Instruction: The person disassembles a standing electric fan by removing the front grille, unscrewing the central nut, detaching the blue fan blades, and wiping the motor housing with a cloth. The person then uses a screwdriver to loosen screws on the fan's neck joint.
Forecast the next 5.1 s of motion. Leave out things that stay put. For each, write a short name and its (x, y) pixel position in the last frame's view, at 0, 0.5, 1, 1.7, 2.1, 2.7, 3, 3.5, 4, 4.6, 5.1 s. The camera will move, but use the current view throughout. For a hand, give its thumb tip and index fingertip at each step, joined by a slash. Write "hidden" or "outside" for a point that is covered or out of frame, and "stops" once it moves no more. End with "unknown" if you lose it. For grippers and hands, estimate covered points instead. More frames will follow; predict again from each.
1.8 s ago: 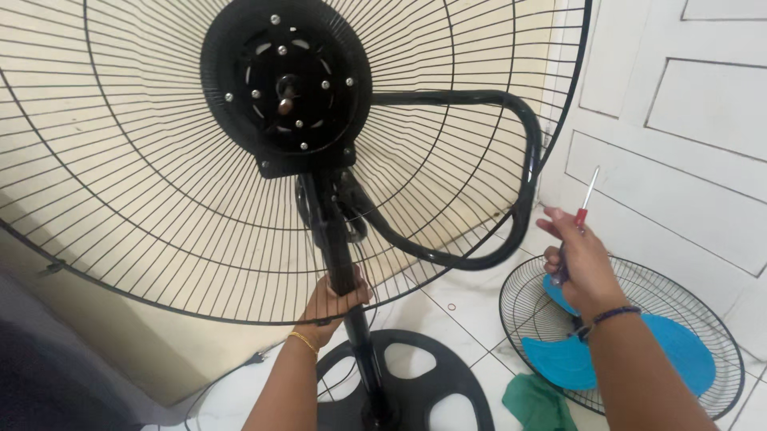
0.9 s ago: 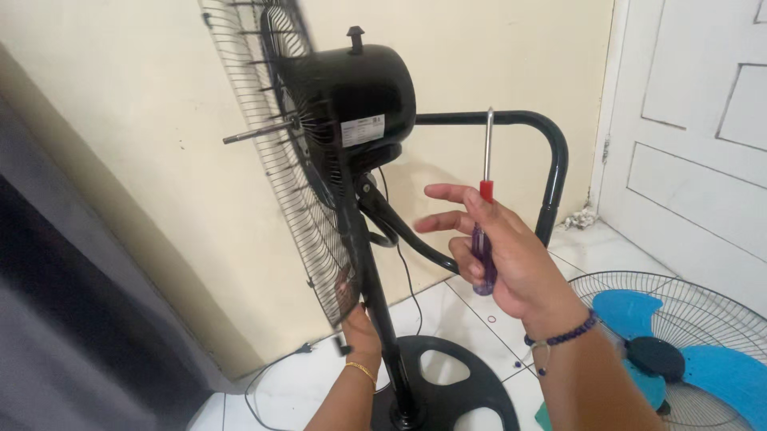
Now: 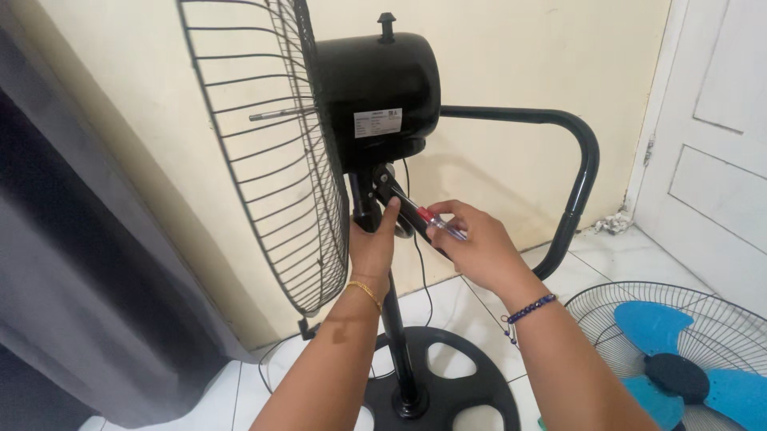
black standing fan: (362, 180) (372, 174) (366, 188) (377, 175) (363, 177) (364, 176) (367, 176) (366, 178) (367, 170) stops
screwdriver with purple and red handle: (429, 217) (448, 195) (465, 241) (445, 194) (415, 204) (417, 193) (418, 187) (416, 187) (418, 188) (414, 185) (412, 176)
left hand: (401, 202)/(376, 206) (401, 226)/(376, 218) (387, 227)/(378, 228) (409, 201)/(375, 194) (385, 202)/(350, 182) (387, 214)/(352, 185) (405, 202)/(353, 187) (399, 232)/(356, 207) (402, 186)/(388, 204) (399, 179)/(373, 205) (404, 181)/(379, 198)
right hand: (432, 231)/(432, 211) (448, 215)/(453, 198) (462, 259)/(462, 246) (448, 217)/(448, 198) (420, 220)/(420, 200) (423, 207)/(421, 189) (424, 198)/(422, 184) (424, 199)/(421, 184) (424, 200)/(422, 184) (419, 192)/(420, 184) (416, 175)/(428, 187)

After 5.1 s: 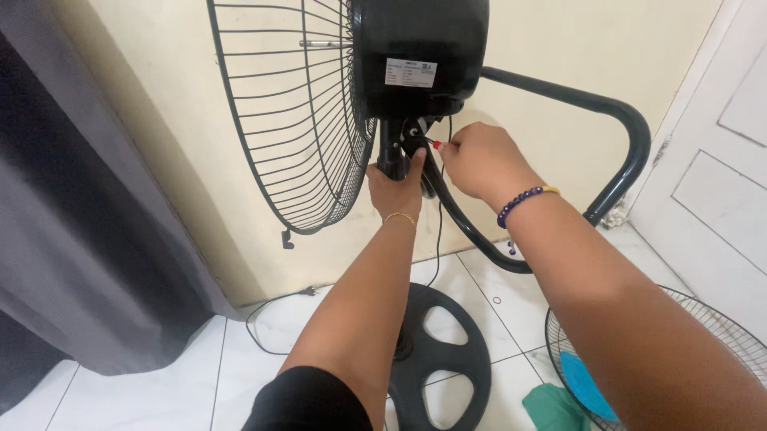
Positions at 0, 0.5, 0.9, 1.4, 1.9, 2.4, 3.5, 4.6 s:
black standing fan: (389, 135) (394, 137) (393, 139) (394, 141) (396, 144) stops
screwdriver with purple and red handle: (440, 146) (448, 160) (452, 143) (445, 147) (457, 154) (443, 145) stops
left hand: (426, 152)/(395, 167) (426, 156)/(396, 156) (428, 157)/(408, 169) (428, 159)/(410, 171) (431, 159)/(409, 170) (429, 160)/(409, 172) (434, 163)/(413, 177) (437, 163)/(415, 176)
right hand: (446, 145)/(454, 159) (447, 155)/(443, 166) (447, 151)/(455, 151) (461, 168)/(456, 146) (454, 163)/(448, 157) (458, 169)/(458, 149) (456, 172)/(457, 164) (464, 167)/(465, 157)

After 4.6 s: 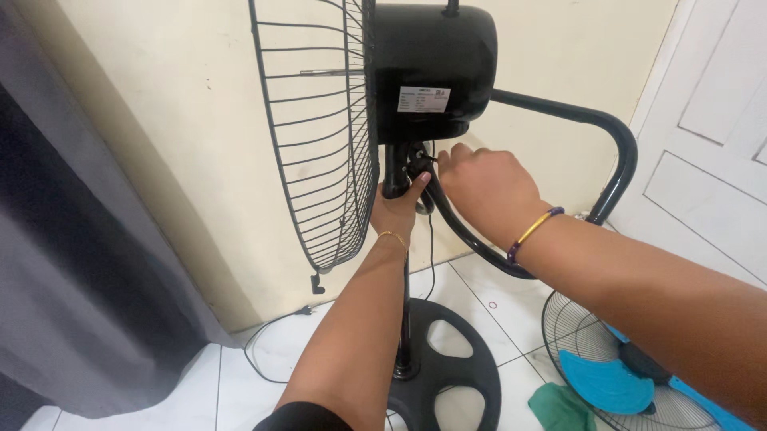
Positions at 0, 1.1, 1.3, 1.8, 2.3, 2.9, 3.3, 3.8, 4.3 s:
screwdriver with purple and red handle: (441, 160) (445, 164) (451, 163) (466, 175) (450, 163) (462, 169) (444, 163) (472, 181) (461, 166)
right hand: (464, 180)/(464, 170) (465, 188)/(467, 179) (473, 181)/(474, 173) (464, 176)/(458, 184) (473, 185)/(469, 173) (461, 175)/(458, 178) (456, 185)/(462, 177) (470, 175)/(459, 187) (456, 170)/(463, 171)

